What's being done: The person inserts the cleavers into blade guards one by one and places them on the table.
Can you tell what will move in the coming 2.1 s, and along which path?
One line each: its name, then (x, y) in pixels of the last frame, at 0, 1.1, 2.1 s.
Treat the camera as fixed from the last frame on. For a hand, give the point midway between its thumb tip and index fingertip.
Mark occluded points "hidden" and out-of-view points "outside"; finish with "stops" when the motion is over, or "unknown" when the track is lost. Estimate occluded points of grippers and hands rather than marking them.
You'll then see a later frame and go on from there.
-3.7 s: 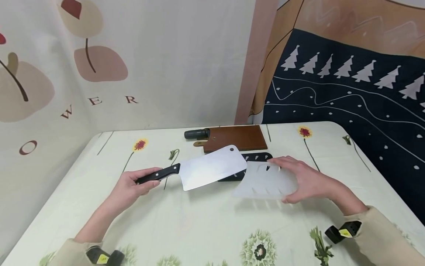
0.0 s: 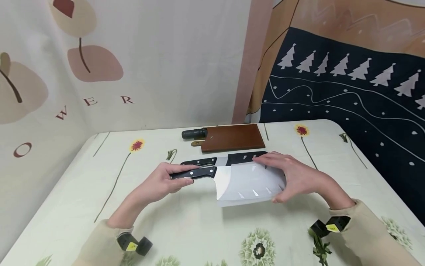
steel cleaver with black handle: (225, 180) (229, 188) (228, 200)
translucent white blade guard: (253, 184) (255, 192) (253, 204)
left hand: (189, 176) (197, 186) (187, 200)
right hand: (257, 180) (258, 188) (256, 203)

